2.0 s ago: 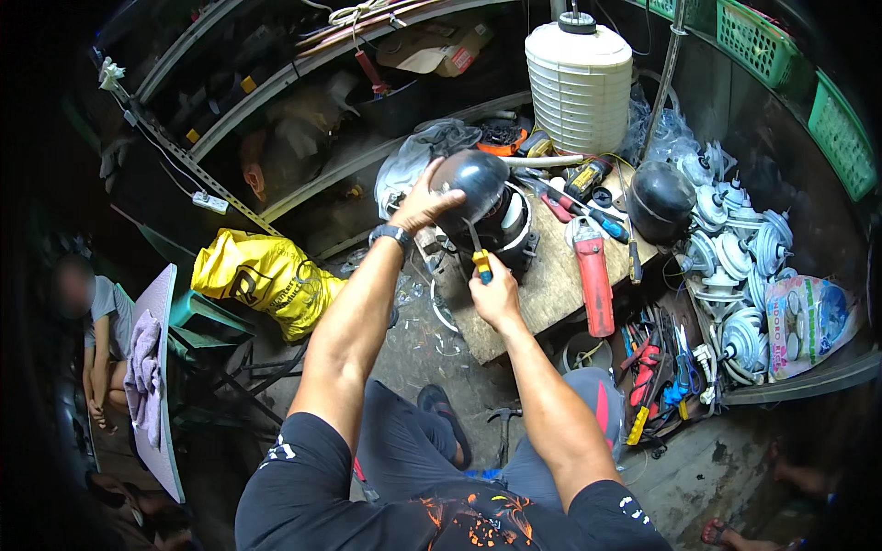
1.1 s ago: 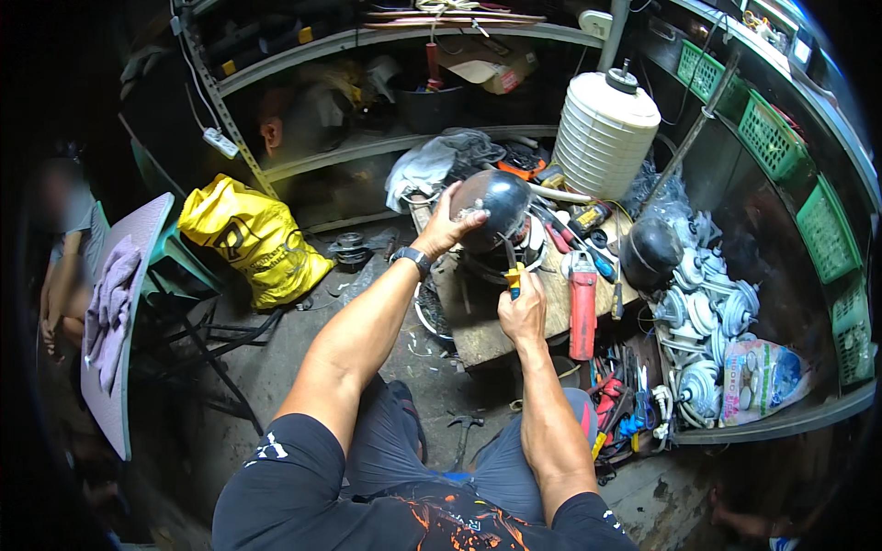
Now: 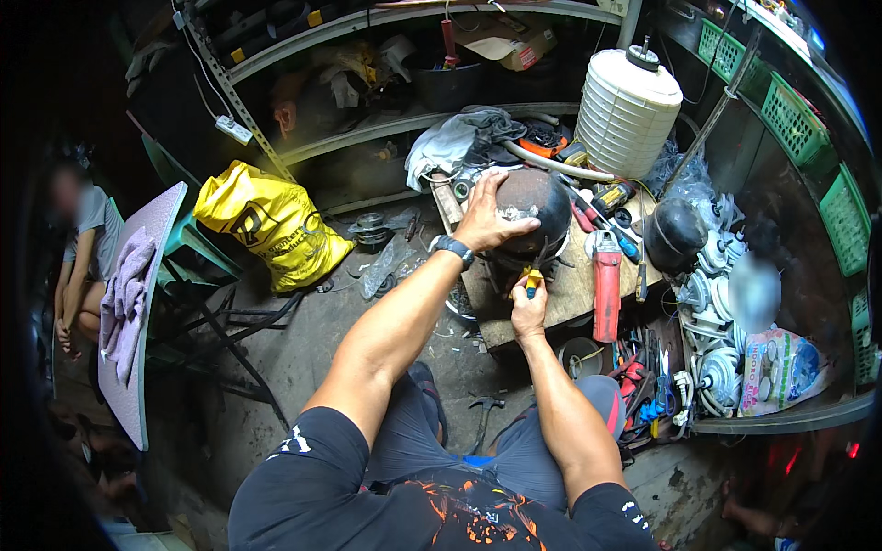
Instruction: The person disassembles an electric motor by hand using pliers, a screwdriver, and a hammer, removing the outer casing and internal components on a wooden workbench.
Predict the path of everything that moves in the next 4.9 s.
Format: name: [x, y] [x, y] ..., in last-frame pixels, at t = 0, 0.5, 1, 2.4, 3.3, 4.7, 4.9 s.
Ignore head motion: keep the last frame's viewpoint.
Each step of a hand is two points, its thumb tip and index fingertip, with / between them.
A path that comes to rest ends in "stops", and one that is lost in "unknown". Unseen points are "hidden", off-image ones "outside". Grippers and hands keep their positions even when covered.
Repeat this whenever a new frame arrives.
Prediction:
black metal dome casing: [532, 209] [513, 202] [522, 215] [482, 179] [464, 171] [452, 169] [453, 171]
yellow and blue handled pliers: [532, 280] [531, 276] [527, 291] [502, 244] [455, 205] [510, 349] [506, 336]
left hand: [532, 227]/[501, 173] [503, 222]/[493, 175] [529, 234]/[530, 189] [450, 187]/[458, 174] [423, 176]/[456, 176] [409, 167]/[446, 162] [408, 167]/[446, 161]
right hand: [517, 284]/[518, 280] [521, 290]/[522, 278] [515, 290]/[519, 288] [494, 251]/[505, 237] [473, 226]/[478, 210] [500, 363]/[513, 360] [495, 348]/[507, 346]

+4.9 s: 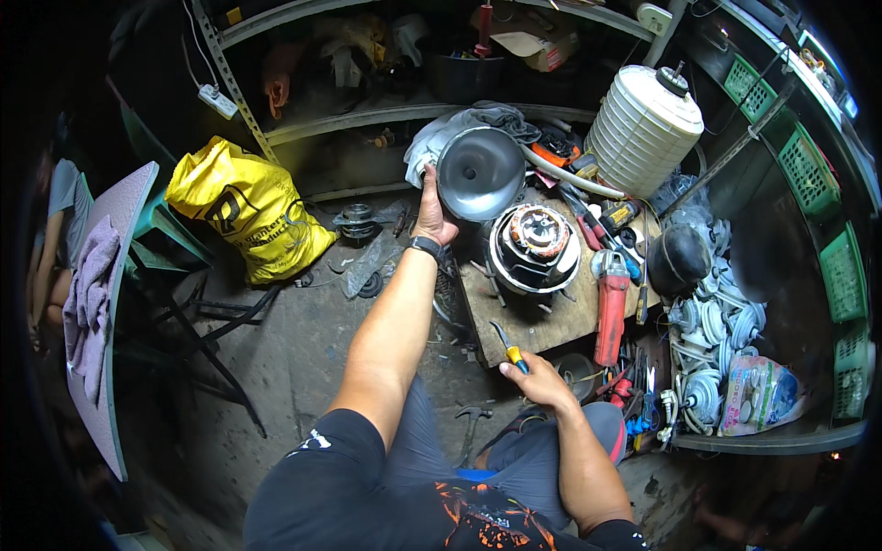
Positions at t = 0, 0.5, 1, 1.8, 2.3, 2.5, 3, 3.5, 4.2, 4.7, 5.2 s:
yellow and blue handled pliers: [513, 353] [514, 353] [510, 330] [514, 322] [523, 330] stops
blue handled scissors: hidden hidden hidden hidden hidden hidden hidden [651, 390] [710, 398] [593, 272] [571, 272]
left hand: [424, 161]/[463, 158] [424, 174]/[454, 171] [413, 170]/[443, 168] [400, 172]/[423, 179] [387, 165]/[407, 169] [381, 170]/[397, 175] [379, 201]/[390, 206] [403, 201]/[405, 197] [442, 198]/[437, 182] [532, 262]/[519, 256] [520, 258]/[504, 257]
right hand: [502, 366]/[512, 362] [507, 373]/[522, 356] [508, 357]/[515, 333] [512, 357]/[516, 326] [591, 390]/[599, 367] [625, 416]/[629, 411] [628, 393]/[630, 395] [646, 408]/[656, 399] [701, 393]/[712, 388] [580, 290]/[588, 274] [561, 287]/[569, 273]

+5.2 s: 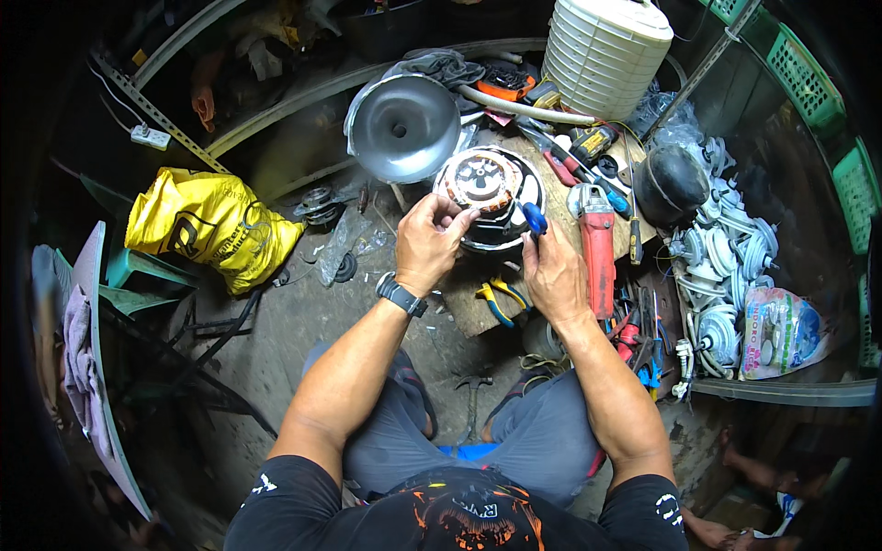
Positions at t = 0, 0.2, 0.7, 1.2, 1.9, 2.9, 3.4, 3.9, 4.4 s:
blue handled scissors: [532, 220] [517, 223] [486, 234] [480, 244] [683, 315] [652, 323] [653, 312] [652, 327] [652, 327]
left hand: [473, 213]/[455, 216] [465, 211]/[448, 216] [469, 218]/[450, 223] [467, 216]/[448, 223] [451, 267]/[437, 258] [428, 256]/[417, 245] [358, 163]/[364, 187] [345, 130]/[399, 123] [367, 119]/[401, 115]
right hand: [527, 239]/[533, 221] [525, 243]/[530, 228] [515, 250]/[521, 237] [509, 266]/[516, 238] [666, 327]/[674, 313] [651, 359]/[661, 344] [655, 339]/[664, 326] [521, 317]/[534, 298] [512, 326]/[523, 302]

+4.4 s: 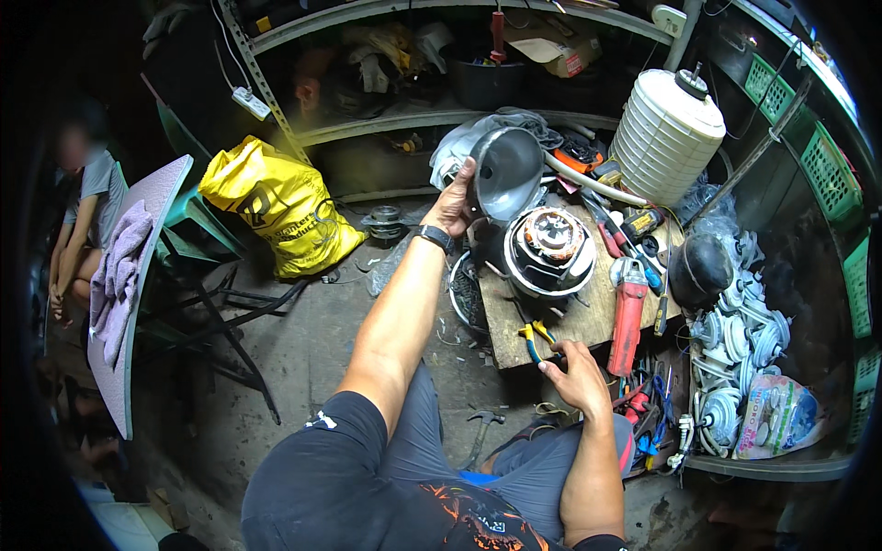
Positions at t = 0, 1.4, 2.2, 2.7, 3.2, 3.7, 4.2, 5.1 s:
black metal dome casing: [504, 175] [447, 154] [453, 206] [460, 201] [471, 199] [536, 243] [600, 303] [796, 345]
left hand: [468, 160]/[490, 164] [385, 157]/[449, 140] [390, 206]/[464, 187] [392, 198]/[448, 188] [412, 192]/[457, 193] [472, 226]/[522, 228] [539, 254]/[585, 287] [556, 331]/[541, 322]
right hand: [544, 366]/[557, 348] [546, 364]/[557, 346] [539, 367]/[550, 350] [517, 361]/[528, 340] [515, 363]/[528, 342] [563, 318]/[558, 301] [642, 356]/[598, 309] [794, 414]/[794, 335]

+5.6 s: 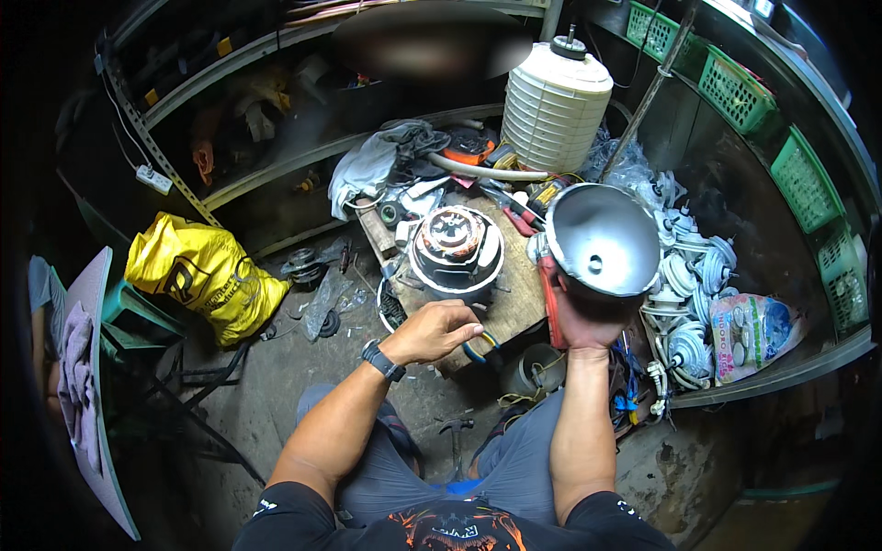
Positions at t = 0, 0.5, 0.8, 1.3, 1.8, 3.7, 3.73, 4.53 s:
black metal dome casing: [602, 245] [567, 246] [543, 255] [523, 257] [551, 263] [295, 218] [294, 217] [305, 213]
left hand: [481, 330]/[475, 326] [479, 327]/[474, 323] [477, 316]/[476, 306] [481, 311]/[477, 276] [485, 308]/[492, 262] [262, 246]/[308, 204] stops
right hand: [647, 282]/[611, 240] [619, 275]/[583, 237] [612, 279]/[565, 243] [597, 274]/[545, 248] [620, 297]/[582, 261] [480, 220]/[474, 213] [479, 220]/[475, 212] [469, 240]/[470, 222]

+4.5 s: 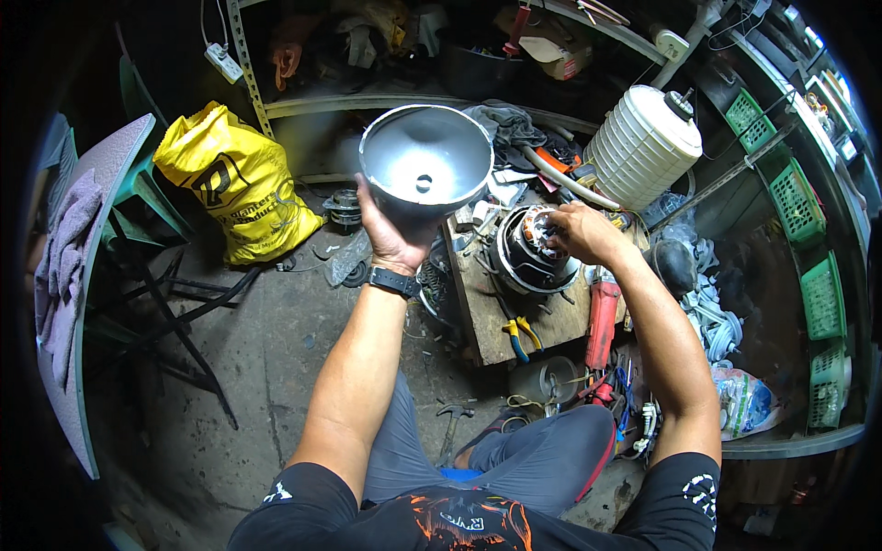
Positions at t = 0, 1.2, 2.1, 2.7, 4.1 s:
black metal dome casing: [426, 161] [345, 241] [343, 306] [385, 314] [385, 314]
left hand: [353, 175]/[408, 152] [298, 237]/[331, 225] [307, 301]/[311, 304] [531, 220]/[538, 210] [535, 223]/[532, 204]
right hand: [550, 242]/[553, 226] [563, 314]/[577, 290] [489, 380]/[493, 363] [562, 228]/[564, 217] [558, 227]/[557, 223]

